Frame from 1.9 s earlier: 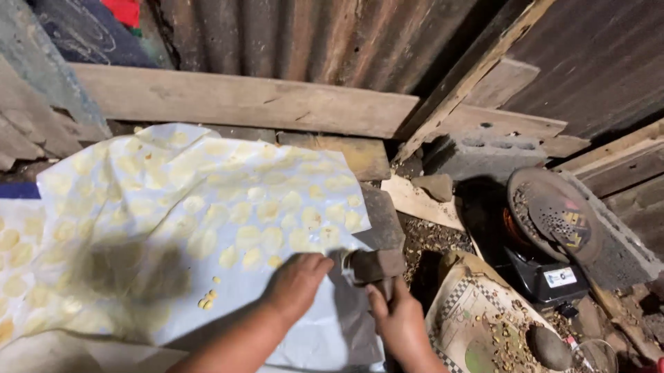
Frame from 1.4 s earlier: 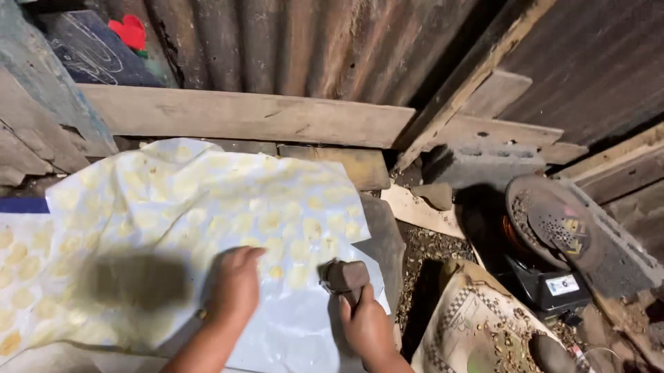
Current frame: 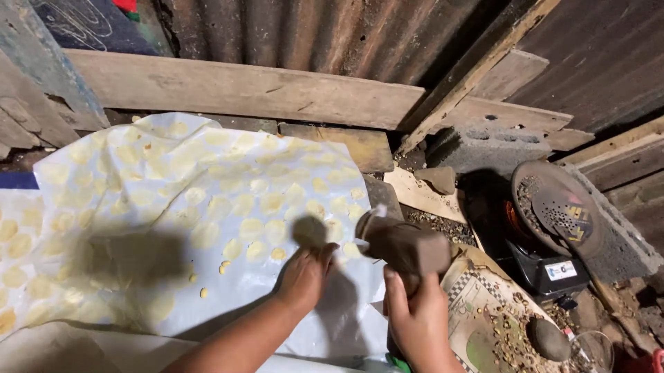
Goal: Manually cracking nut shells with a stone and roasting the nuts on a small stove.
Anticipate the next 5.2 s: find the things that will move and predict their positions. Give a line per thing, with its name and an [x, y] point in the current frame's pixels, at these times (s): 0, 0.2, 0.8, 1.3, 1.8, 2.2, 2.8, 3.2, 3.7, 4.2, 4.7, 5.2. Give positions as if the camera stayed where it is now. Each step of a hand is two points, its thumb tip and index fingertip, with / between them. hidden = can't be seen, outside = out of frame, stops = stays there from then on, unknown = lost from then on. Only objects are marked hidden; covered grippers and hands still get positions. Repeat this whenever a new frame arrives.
square-headed hammer with brown handle: [409, 254] [347, 267] [365, 253] [339, 269] [303, 268] [316, 250] [348, 258] [299, 262] [303, 252] [274, 265] [319, 268] [276, 245]
left hand: [323, 266]/[329, 256] [299, 259]/[298, 232] [230, 270]/[231, 256] [236, 270]/[234, 264] [262, 274]/[259, 266] [243, 283]/[245, 273] [284, 281]/[282, 271] [242, 284]/[244, 271] [248, 282]/[249, 268] [218, 300]/[222, 285] [248, 281]/[247, 255] [206, 278]/[206, 254]
right hand: [383, 276]/[394, 278] [347, 279]/[361, 271] [349, 274]/[368, 269] [336, 283]/[355, 273] [307, 290]/[317, 285] [301, 279]/[323, 272] [329, 287]/[354, 291] [297, 283]/[317, 274] [300, 281]/[319, 274] [275, 288]/[294, 273] [291, 289]/[288, 277] [269, 281]/[290, 269]

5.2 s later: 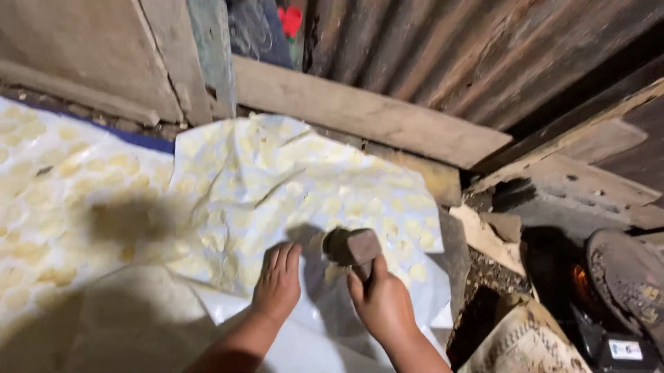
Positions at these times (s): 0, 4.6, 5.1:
square-headed hammer with brown handle: [358, 254] [444, 291] [444, 291]
perforated metal skimmer with wooden handle: [641, 300] [639, 320] [622, 312]
right hand: [347, 284]/[365, 279] [645, 369]/[636, 364] outside

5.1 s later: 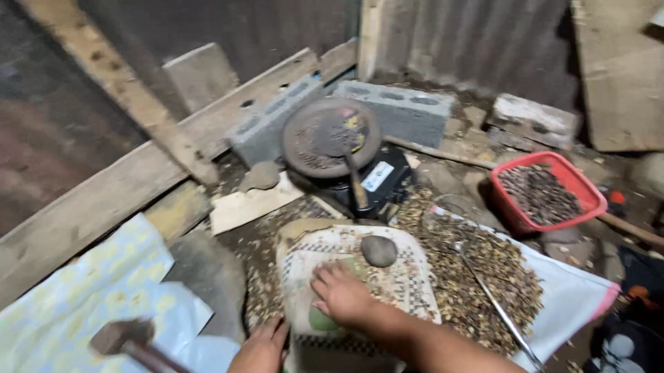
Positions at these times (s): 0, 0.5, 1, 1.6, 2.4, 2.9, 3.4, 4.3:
left hand: [279, 354]/[284, 326] [321, 319]/[320, 292] [327, 304]/[323, 289] [315, 319]/[314, 296] [358, 313]/[356, 294] [348, 322]/[350, 317] [341, 326]/[351, 316] unknown
right hand: [320, 305]/[313, 279] [384, 292]/[385, 286] [372, 194]/[383, 185] [472, 281]/[474, 278] [382, 291]/[383, 293] [348, 311]/[358, 317] [357, 309]/[354, 320] unknown

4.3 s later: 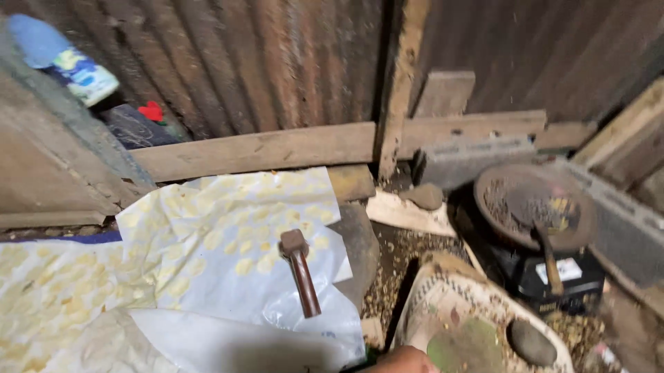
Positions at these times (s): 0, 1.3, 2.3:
square-headed hammer with brown handle: [299, 267] [233, 233] [228, 251]
plain white plastic sheet: [197, 344] [197, 344] [216, 372]

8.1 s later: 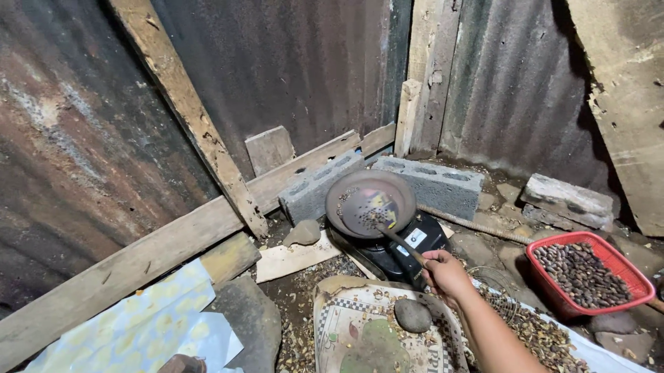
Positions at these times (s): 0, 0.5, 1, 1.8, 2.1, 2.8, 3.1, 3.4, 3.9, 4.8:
perforated metal skimmer with wooden handle: [382, 227] [392, 221] [395, 225] [409, 190] [401, 201] [376, 193] [385, 212] stops
round grey pounding stone: [413, 315] [413, 315] [413, 315] [413, 315] [413, 315] [413, 315] [413, 315] [404, 313] [419, 334] [391, 338]
right hand: [425, 261]/[423, 257] [432, 263]/[432, 259] [448, 271]/[444, 265] [457, 247]/[458, 228] [434, 231]/[433, 219] [415, 244]/[413, 227] [423, 245]/[415, 247] [396, 327]/[396, 301] [410, 340]/[420, 315] [385, 349]/[388, 328]

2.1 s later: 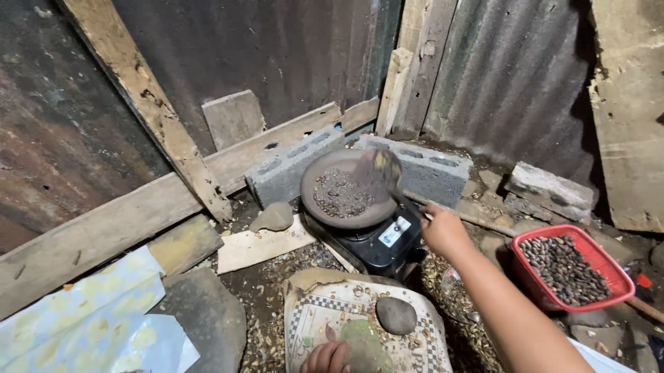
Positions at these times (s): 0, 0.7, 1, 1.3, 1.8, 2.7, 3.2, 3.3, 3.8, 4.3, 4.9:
perforated metal skimmer with wooden handle: [392, 189] [366, 179] [373, 200] stops
round grey pounding stone: [395, 315] [395, 315] [395, 315] [388, 313] [403, 337] [373, 344] [357, 334] [361, 332] [361, 336] [345, 339] [348, 339]
left hand: [348, 361]/[342, 343] [345, 368]/[343, 352] [341, 359]/[337, 348] [334, 326]/[335, 307] [367, 356]/[363, 340] [339, 353]/[342, 340] [336, 351]/[335, 337] [336, 350]/[337, 338] [334, 347]/[332, 332] [326, 356]/[325, 333] [327, 347]/[326, 340]
right hand: [423, 222]/[421, 209] [403, 237]/[401, 218] [410, 238]/[400, 238] [378, 329]/[378, 300] [394, 344]/[404, 315] [367, 356]/[370, 331] [350, 342]/[348, 317] [354, 336]/[360, 319] [354, 348]/[358, 324] [341, 355]/[339, 329] [340, 354]/[341, 330]

